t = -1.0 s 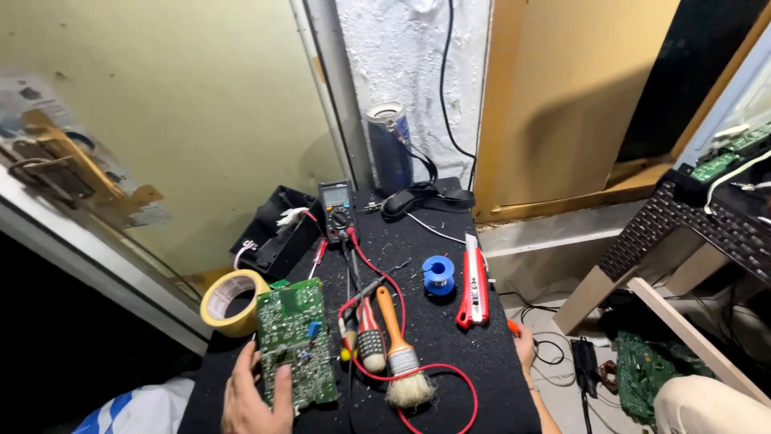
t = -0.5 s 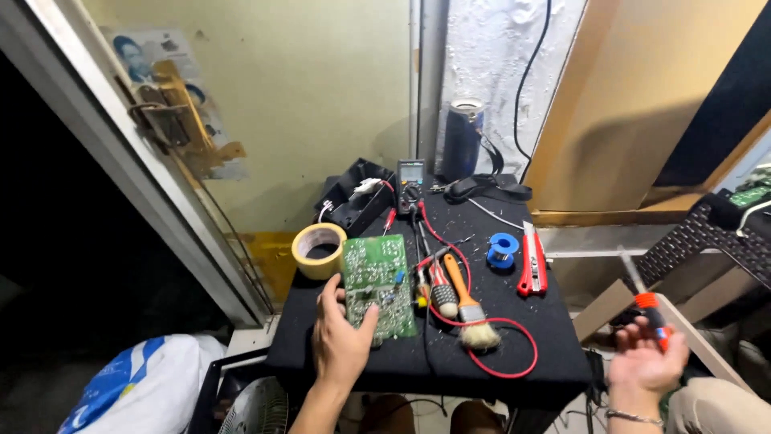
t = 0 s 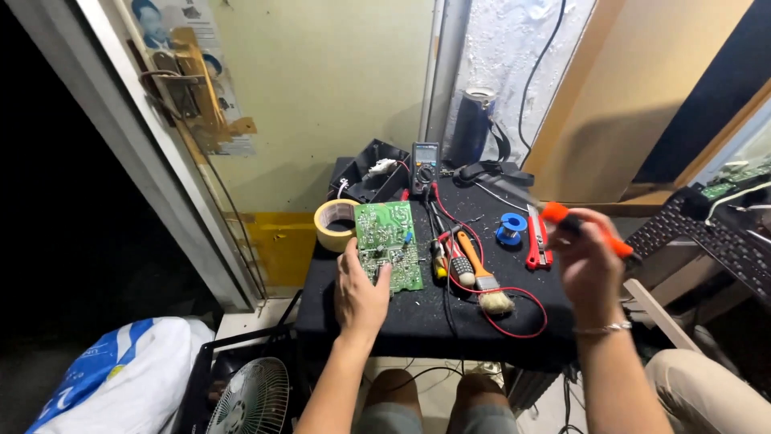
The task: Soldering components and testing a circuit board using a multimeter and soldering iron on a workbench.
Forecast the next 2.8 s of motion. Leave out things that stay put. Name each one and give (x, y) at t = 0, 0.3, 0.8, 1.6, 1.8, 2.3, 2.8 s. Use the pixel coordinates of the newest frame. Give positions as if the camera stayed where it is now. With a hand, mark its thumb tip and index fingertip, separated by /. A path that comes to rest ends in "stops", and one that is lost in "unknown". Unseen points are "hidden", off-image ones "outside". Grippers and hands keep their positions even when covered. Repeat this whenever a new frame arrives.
orange-handled soldering iron: (564, 218) (526, 220) (543, 221) (599, 236) (596, 232) (547, 223) (539, 232)
left hand: (387, 265)/(354, 240) (386, 270)/(356, 242) (405, 277)/(407, 263) (525, 246)/(511, 208) (519, 240)/(507, 216) (505, 245)/(511, 218) (509, 239)/(507, 227)
right hand: (587, 227)/(574, 215) (543, 224)/(532, 213) (552, 226)/(549, 215) (592, 232)/(599, 223) (588, 231)/(596, 222) (538, 227)/(544, 218) (530, 236)/(531, 227)

